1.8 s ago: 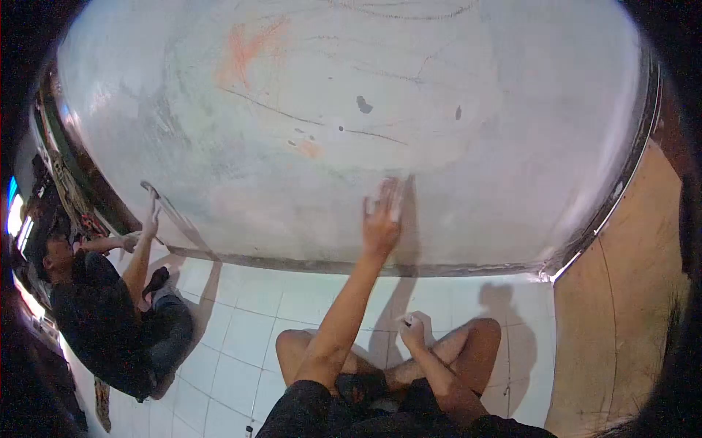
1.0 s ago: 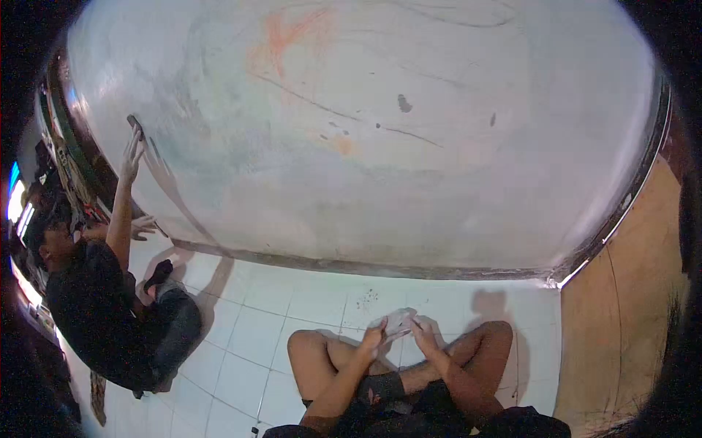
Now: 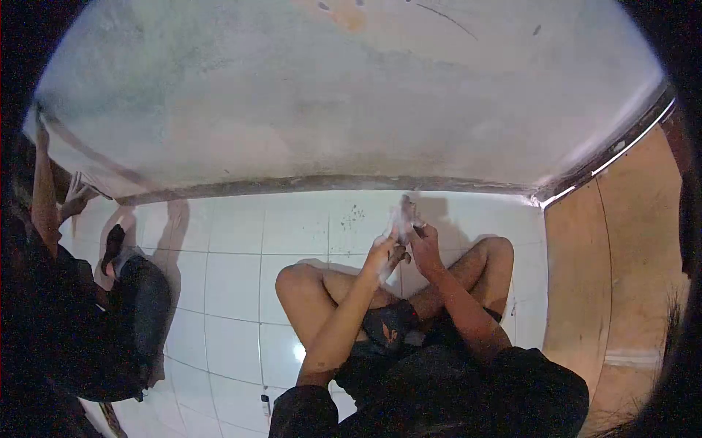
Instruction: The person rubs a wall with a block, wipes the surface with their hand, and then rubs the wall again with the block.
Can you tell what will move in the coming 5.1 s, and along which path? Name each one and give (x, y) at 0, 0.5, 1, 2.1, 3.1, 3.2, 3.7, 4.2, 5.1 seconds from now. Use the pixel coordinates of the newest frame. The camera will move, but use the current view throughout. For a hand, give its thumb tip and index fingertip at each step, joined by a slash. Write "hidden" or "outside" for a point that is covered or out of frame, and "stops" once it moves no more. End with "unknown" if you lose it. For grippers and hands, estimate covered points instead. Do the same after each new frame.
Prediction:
folded sandpaper block: (404, 222) (410, 205) (439, 79) (451, 83) (450, 80) (445, 64) (442, 85) (447, 78) (431, 39)
left hand: (394, 230)/(401, 237) (393, 229)/(409, 232) (380, 225)/(391, 225) (399, 241)/(401, 243) (392, 235)/(395, 238) (393, 236)/(395, 239) (404, 241)/(400, 244) stops
right hand: (403, 227)/(400, 228) (406, 207)/(411, 192) (433, 97)/(437, 65) (452, 104)/(450, 87) (442, 103)/(447, 64) (443, 95)/(447, 56) (439, 111)/(442, 75) (444, 103)/(444, 64) (423, 74)/(425, 33)

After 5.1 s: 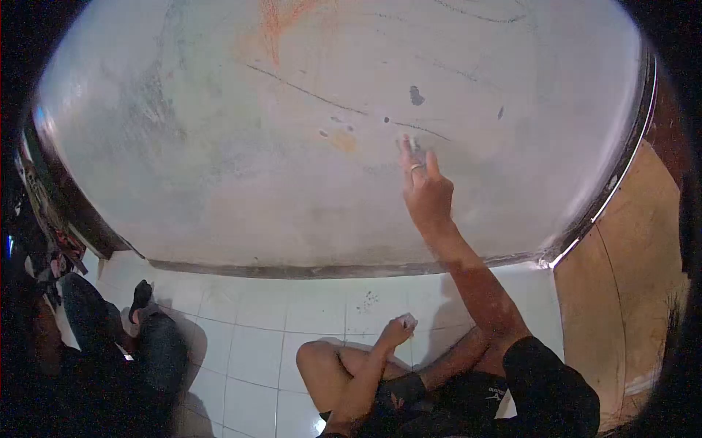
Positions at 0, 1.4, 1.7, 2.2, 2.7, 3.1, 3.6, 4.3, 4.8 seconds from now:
folded sandpaper block: (412, 149) (411, 316) (431, 312) (535, 276) (517, 287) (509, 289) (442, 315) (407, 323) (417, 318)
left hand: (416, 323)/(413, 325) (427, 243)/(428, 229) (506, 282)/(506, 265) (537, 322)/(538, 311) (540, 327)/(541, 320) (537, 331)/(538, 328) (536, 341)/(536, 338) (538, 325)/(532, 311) (383, 298)/(376, 294)
right hand: (409, 180)/(406, 146) (404, 326)/(406, 311) (422, 317)/(422, 301) (525, 276)/(572, 240) (533, 286)/(548, 294) (533, 290)/(537, 295) (459, 320)/(461, 316) (408, 333)/(407, 326) (409, 324)/(414, 314)

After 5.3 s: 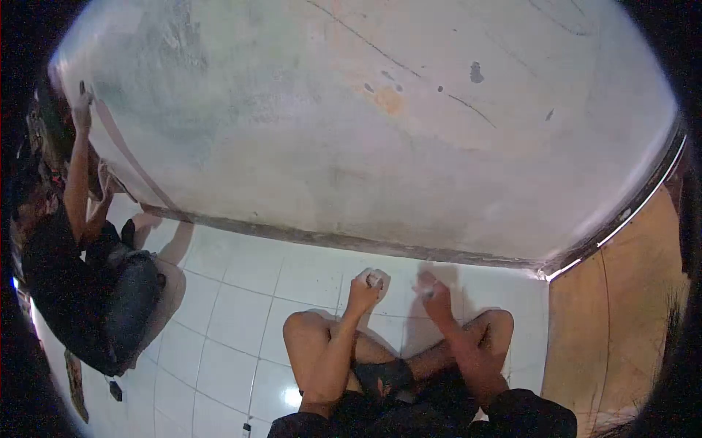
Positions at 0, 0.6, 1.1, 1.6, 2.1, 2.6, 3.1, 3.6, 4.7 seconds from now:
folded sandpaper block: (424, 285) (417, 141) (413, 132) (409, 118) (411, 134) (411, 129) (407, 130) (411, 140) (406, 133)
left hand: (382, 281)/(378, 278) (369, 278)/(370, 279) (368, 277)/(368, 276) (362, 281)/(363, 279) (369, 287)/(368, 284) (373, 285)/(368, 283) (386, 284)/(380, 282) stops
right hand: (416, 286)/(419, 278) (409, 141)/(415, 132) (404, 131)/(409, 128) (399, 116)/(405, 114) (403, 132)/(407, 131) (399, 125)/(405, 123) (400, 133)/(408, 135) (400, 138)/(408, 139) (393, 129)/(402, 132)

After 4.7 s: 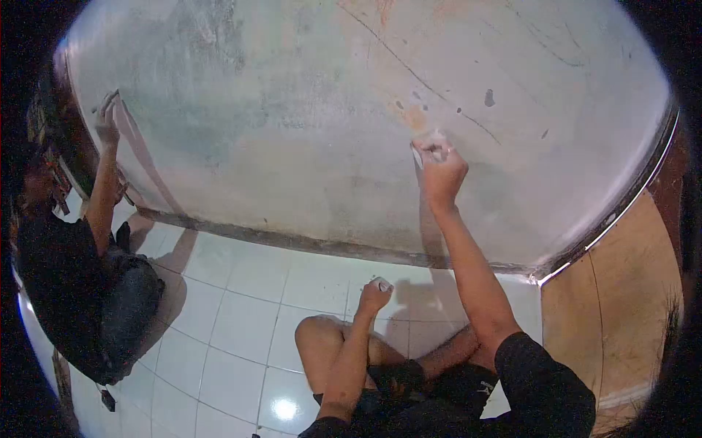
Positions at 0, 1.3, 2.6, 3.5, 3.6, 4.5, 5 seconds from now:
folded sandpaper block: (429, 148) (432, 135) (435, 138) (433, 137) (436, 147) (429, 302) (418, 318)
left hand: (391, 287)/(386, 286) (390, 281)/(386, 277) (393, 283)/(388, 281) (395, 281)/(390, 280) (393, 282)/(388, 281) (393, 292)/(393, 293) (421, 307)/(416, 301)
right hand: (418, 143)/(425, 147) (420, 138)/(430, 141) (427, 143)/(432, 144) (427, 140)/(434, 140) (427, 142)/(434, 142) (420, 301)/(425, 295) (414, 319)/(414, 310)

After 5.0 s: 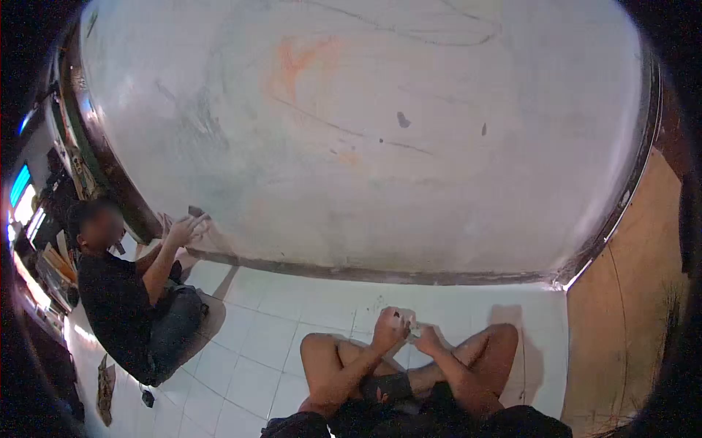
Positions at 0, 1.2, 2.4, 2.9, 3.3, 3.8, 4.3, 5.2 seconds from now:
folded sandpaper block: (411, 332) (422, 318) (418, 317) (410, 313) (409, 309) (412, 307) (411, 311) (416, 315)
left hand: (405, 321)/(402, 315) (430, 319)/(419, 302) (422, 319)/(412, 300) (412, 311)/(405, 297) (411, 307)/(404, 295) (408, 305)/(403, 294) (408, 308)/(406, 296) (412, 310)/(417, 310)
right hand: (414, 334)/(415, 326) (422, 318)/(421, 313) (423, 313)/(417, 314) (421, 319)/(419, 314) (416, 321)/(415, 314) (413, 321)/(413, 315) (411, 325)/(412, 323) (411, 327)/(417, 324)

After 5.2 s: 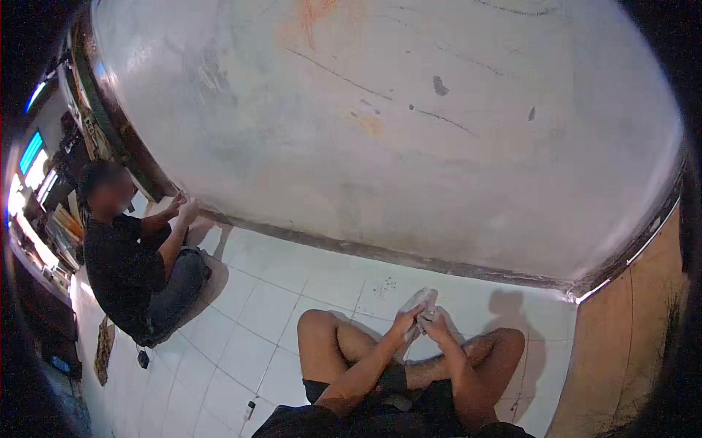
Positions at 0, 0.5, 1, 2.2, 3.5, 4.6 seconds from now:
folded sandpaper block: (424, 306) (431, 308) (423, 313) (325, 107) (324, 125) (276, 61)
left hand: (422, 300)/(427, 300) (424, 316)/(431, 303) (419, 321)/(426, 311) (339, 121)/(322, 96) (328, 135)/(320, 111) (288, 81)/(276, 53)
right hand: (418, 317)/(424, 314) (427, 307)/(431, 300) (417, 314)/(421, 310) (437, 298)/(435, 298) (428, 301)/(428, 304) (422, 303)/(423, 305)

